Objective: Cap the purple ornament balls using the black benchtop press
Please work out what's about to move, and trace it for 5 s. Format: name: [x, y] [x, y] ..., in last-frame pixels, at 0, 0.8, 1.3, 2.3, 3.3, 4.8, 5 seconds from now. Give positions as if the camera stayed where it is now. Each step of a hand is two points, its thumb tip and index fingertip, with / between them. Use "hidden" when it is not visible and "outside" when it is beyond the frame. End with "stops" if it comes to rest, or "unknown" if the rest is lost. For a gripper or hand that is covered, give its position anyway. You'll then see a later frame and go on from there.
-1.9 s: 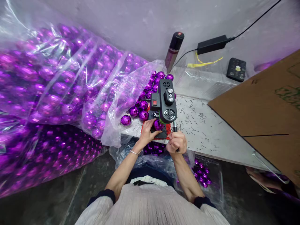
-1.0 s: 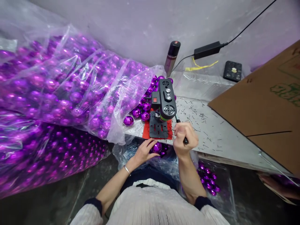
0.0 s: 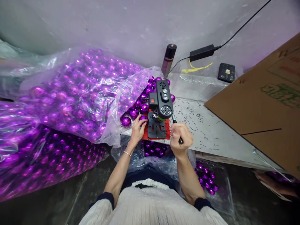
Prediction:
purple ornament ball: [143, 119] [150, 123] [157, 125] [157, 125] hidden hidden hidden
purple ornament ball: [126, 121] [126, 121] [126, 121] [126, 121] [127, 120] [158, 124] [158, 125]
black press lever: [178, 133] [180, 132] [179, 132] [172, 135] [177, 132] [180, 131] [178, 133]
left hand: [145, 122]/[145, 120] [151, 123]/[148, 119] [160, 129]/[155, 119] [161, 130]/[155, 120] [130, 124]/[126, 115] [162, 129]/[156, 119] [161, 130]/[156, 120]
right hand: [175, 129]/[170, 136] [176, 126]/[172, 136] [175, 128]/[170, 136] [170, 139]/[165, 140] [174, 130]/[170, 137] [177, 126]/[172, 135] [174, 130]/[170, 137]

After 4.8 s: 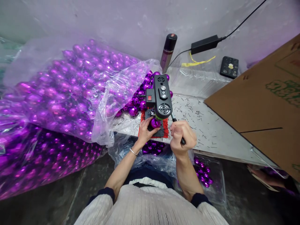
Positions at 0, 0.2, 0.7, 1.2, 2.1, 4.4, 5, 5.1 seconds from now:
black press lever: [179, 133] [177, 134] [171, 133] [170, 134] [176, 133] stops
left hand: [159, 128]/[154, 117] [159, 128]/[154, 117] [159, 129]/[154, 118] [159, 128]/[154, 118] [137, 110]/[130, 106] [126, 111]/[124, 110] [144, 111]/[145, 103] [146, 110]/[148, 102]
right hand: [175, 127]/[170, 136] [172, 131]/[168, 138] [170, 140]/[165, 140] [169, 138]/[164, 139] [172, 128]/[168, 137] [212, 170]/[206, 167] [174, 144]/[174, 140] [172, 144]/[172, 140]

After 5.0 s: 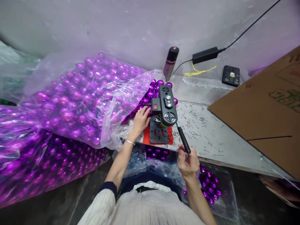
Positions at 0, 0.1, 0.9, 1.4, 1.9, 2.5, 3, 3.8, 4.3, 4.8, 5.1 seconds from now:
purple ornament ball: hidden hidden [143, 120] [144, 129] [145, 130] [157, 128] [160, 130] [160, 130] [160, 130] [158, 130] [161, 156]
black press lever: [184, 140] [184, 140] [184, 140] [184, 140] [184, 140] [184, 140] [185, 140] [177, 137] [176, 138] [187, 138] [185, 140]
left hand: [148, 117]/[150, 110] [150, 116]/[152, 109] [146, 125]/[141, 115] [146, 134]/[141, 124] [142, 129]/[145, 130] [160, 133]/[154, 124] [163, 135]/[157, 125] [163, 137]/[159, 124] [163, 136]/[158, 124] [161, 138]/[155, 125] [163, 167]/[160, 148]
right hand: [180, 151]/[180, 147] [178, 151]/[177, 147] [174, 155]/[173, 150] [173, 154]/[171, 150] [176, 154]/[174, 149] [179, 156]/[178, 151] [182, 154]/[182, 149] [175, 147]/[170, 147] [175, 150]/[169, 147] [181, 135]/[176, 142] [179, 138]/[175, 144]

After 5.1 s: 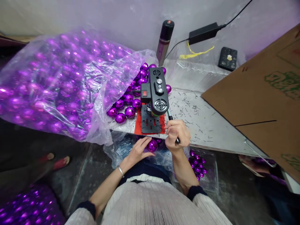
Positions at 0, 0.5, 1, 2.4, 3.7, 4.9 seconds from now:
purple ornament ball: [130, 112] [130, 111] [135, 118] [151, 120] [148, 126] hidden
black press lever: [174, 130] [174, 130] [176, 130] [170, 130] [180, 133] [175, 135]
left hand: [155, 156]/[152, 138] [134, 115]/[131, 105] [136, 119]/[134, 109] [156, 124]/[149, 115] [153, 132]/[146, 120] [147, 117]/[139, 107]
right hand: [170, 127]/[165, 134] [169, 128]/[164, 135] [169, 128]/[164, 135] [166, 134]/[162, 136] [171, 125]/[165, 133] [164, 129]/[161, 132]

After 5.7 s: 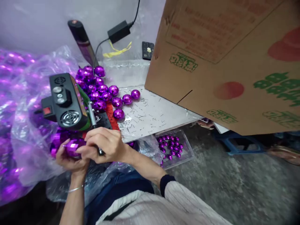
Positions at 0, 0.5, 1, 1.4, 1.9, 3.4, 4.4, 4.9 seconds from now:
purple ornament ball: [75, 148] [72, 143] [71, 145] [70, 146] [68, 148] [85, 156] [91, 149] [91, 145]
purple ornament ball: [135, 95] [140, 93] [122, 92] [122, 91] [123, 91] [126, 94] hidden hidden
purple ornament ball: [127, 99] [127, 99] [111, 87] [112, 89] stops
left hand: [85, 148]/[67, 143] [82, 145]/[61, 139] unknown
right hand: [77, 152]/[81, 144] [139, 89]/[141, 83] [116, 87]/[120, 84] [119, 85]/[123, 83] [123, 89]/[125, 84] [95, 151]/[83, 146] unknown

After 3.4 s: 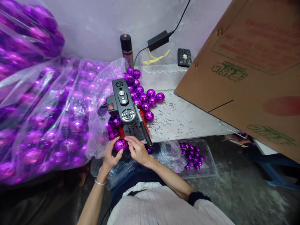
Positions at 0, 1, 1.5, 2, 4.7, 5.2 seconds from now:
purple ornament ball: [121, 146] [124, 141] [125, 138] [122, 136] [129, 129] [132, 133]
left hand: [121, 148]/[118, 138] [126, 145]/[121, 135] [128, 142]/[120, 133] [125, 140]/[118, 132] [134, 133]/[125, 124] [135, 139]/[131, 127]

